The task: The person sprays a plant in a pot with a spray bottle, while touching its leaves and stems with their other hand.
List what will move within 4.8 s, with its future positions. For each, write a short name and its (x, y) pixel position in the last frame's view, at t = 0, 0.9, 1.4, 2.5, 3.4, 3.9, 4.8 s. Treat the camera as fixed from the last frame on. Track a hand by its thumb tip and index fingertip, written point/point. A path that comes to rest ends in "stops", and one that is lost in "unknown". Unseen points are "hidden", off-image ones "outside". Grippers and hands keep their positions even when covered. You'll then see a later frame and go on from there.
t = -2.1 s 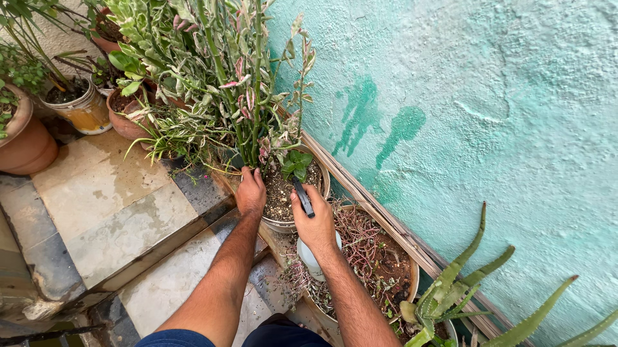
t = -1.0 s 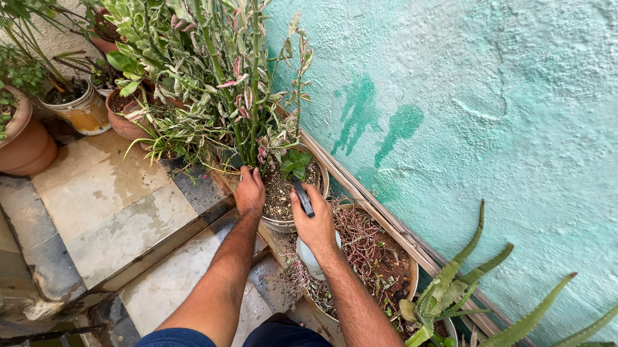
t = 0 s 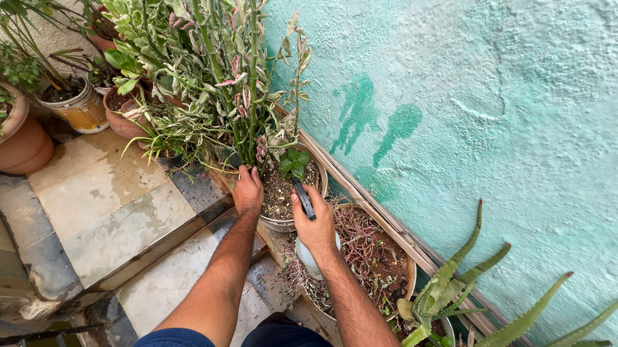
left hand: (254, 168)/(246, 169) (255, 169)/(247, 170) (249, 233)/(247, 234) (279, 255)/(282, 251) (261, 222)/(263, 215) (280, 213)/(279, 206) (273, 209)/(274, 202)

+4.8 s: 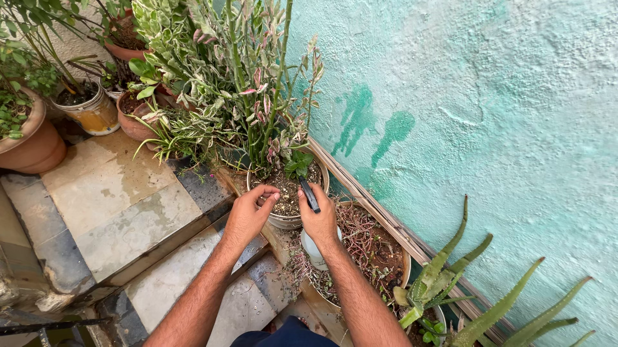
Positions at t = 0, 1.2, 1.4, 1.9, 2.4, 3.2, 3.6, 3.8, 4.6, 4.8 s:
left hand: (277, 197)/(277, 192) (280, 186)/(278, 178) (278, 189)/(276, 180) (275, 224)/(261, 201) (274, 222)/(256, 194) stops

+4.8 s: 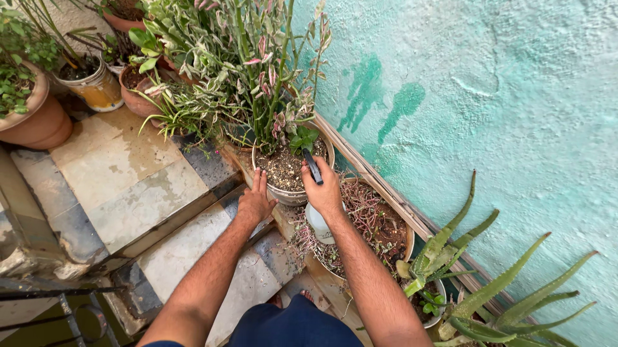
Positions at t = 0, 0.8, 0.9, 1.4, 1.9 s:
left hand: (277, 202)/(262, 173) (275, 123)/(263, 115) (274, 123)/(265, 117) (269, 119)/(263, 118) (267, 120)/(262, 120)

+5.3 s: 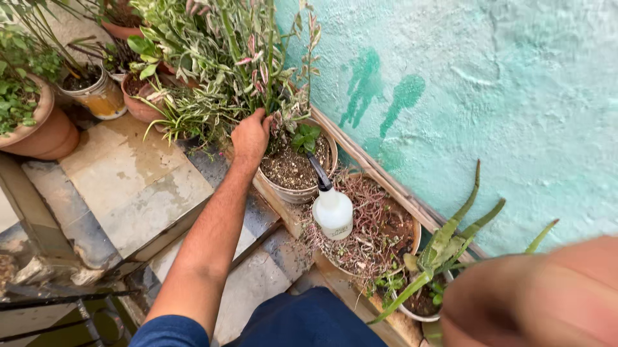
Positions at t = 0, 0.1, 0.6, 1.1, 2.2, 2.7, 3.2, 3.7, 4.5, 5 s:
right hand: (548, 290)/outside (469, 233)/(535, 179) (305, 171)/(306, 137) (306, 162)/(307, 151) (305, 169)/(306, 160) (306, 170)/(306, 160) (309, 174)/(308, 162) (306, 174)/(305, 161) stops

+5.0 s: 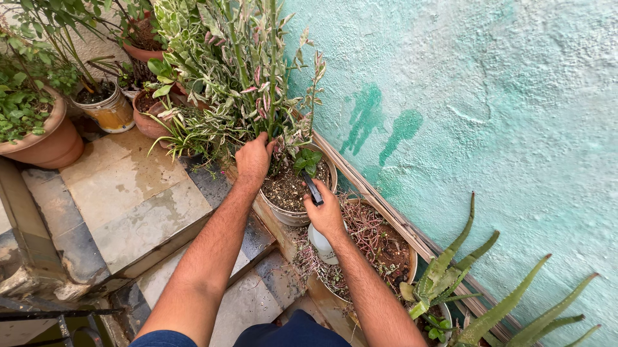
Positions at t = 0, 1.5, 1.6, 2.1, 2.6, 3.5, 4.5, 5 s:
left hand: (275, 143)/(266, 144) (276, 146)/(268, 144) (278, 145)/(270, 143) (283, 148)/(276, 147) (283, 152)/(277, 149) (280, 152)/(275, 150) (281, 153)/(277, 149) (285, 158)/(281, 155)
right hand: (306, 196)/(305, 183) (309, 201)/(308, 187) (310, 201)/(310, 187) (317, 204)/(325, 191) (314, 201)/(321, 187) (318, 201)/(325, 188) (318, 205)/(328, 194) (322, 209)/(331, 199)

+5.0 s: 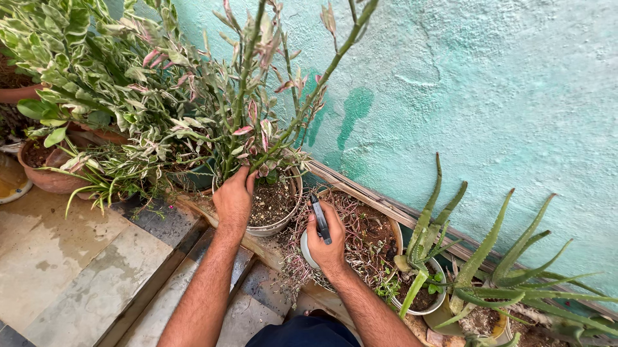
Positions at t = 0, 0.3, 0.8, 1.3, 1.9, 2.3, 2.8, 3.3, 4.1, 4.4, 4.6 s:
right hand: (310, 216)/(315, 203) (312, 215)/(317, 201) (315, 211)/(318, 199) (312, 210)/(316, 199) (310, 211)/(313, 199) (311, 210)/(315, 197) (312, 211)/(315, 199) (312, 212)/(315, 200) (309, 212)/(313, 200) (305, 211)/(310, 198) (305, 213)/(310, 191)

